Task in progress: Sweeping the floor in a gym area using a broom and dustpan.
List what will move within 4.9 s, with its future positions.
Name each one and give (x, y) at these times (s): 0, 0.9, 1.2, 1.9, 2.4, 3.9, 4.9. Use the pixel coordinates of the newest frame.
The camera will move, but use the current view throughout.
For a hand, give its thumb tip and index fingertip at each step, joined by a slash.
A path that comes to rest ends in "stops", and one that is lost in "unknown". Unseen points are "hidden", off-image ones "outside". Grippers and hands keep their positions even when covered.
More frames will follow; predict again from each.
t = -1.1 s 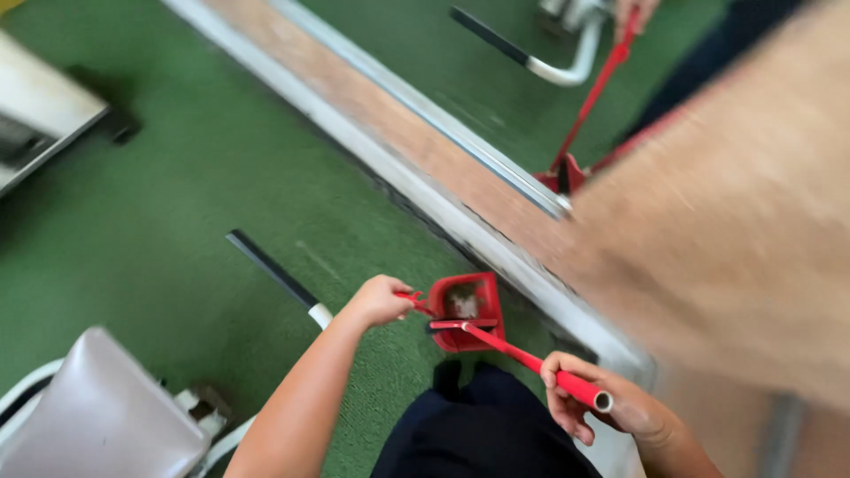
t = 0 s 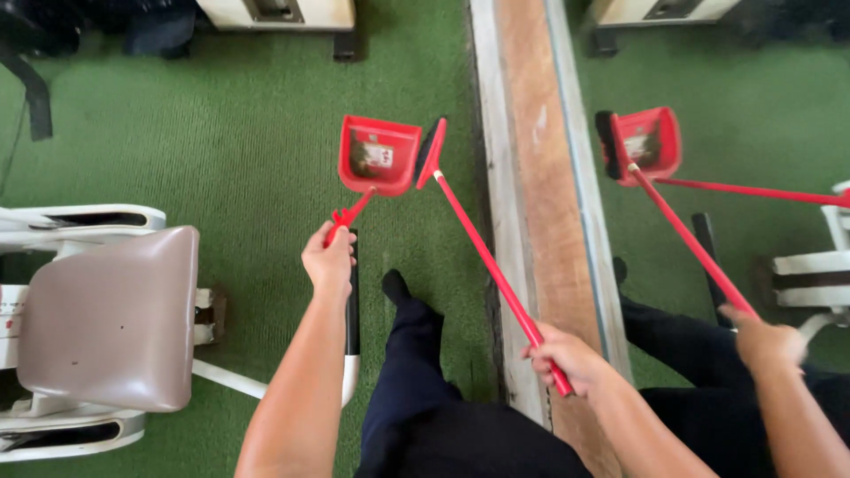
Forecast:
red long-handled dustpan: (377, 158) (309, 148) (302, 146) (312, 106) (302, 53) (206, 16) outside
red broom: (481, 250) (417, 156) (383, 164) (410, 88) (379, 54) outside outside
left hand: (343, 228)/(333, 222) (314, 178)/(304, 179) (305, 174)/(296, 176) (311, 137)/(302, 142) (261, 85)/(258, 95) (187, 43)/(187, 55) outside
right hand: (532, 355)/(527, 315) (444, 206)/(449, 192) (441, 200)/(431, 183) (439, 124)/(439, 117) (446, 60)/(440, 62) outside/(299, 1) outside

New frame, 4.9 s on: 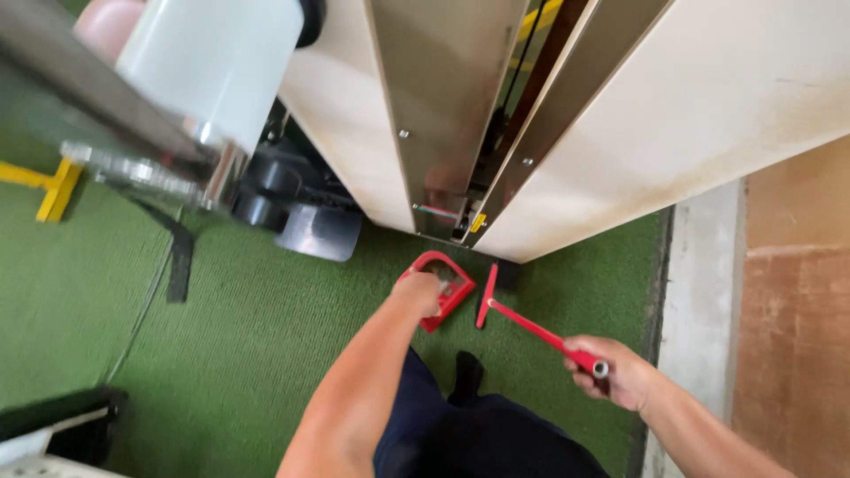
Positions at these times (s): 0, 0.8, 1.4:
red long-handled dustpan: (444, 285) (448, 261) (426, 311)
red broom: (529, 327) (499, 251) (452, 290)
left hand: (437, 313)/(429, 297) (491, 251)/(503, 215) (386, 310)/(362, 283)
right hand: (572, 342)/(576, 359) (546, 225)/(530, 235) (458, 282)/(446, 267)

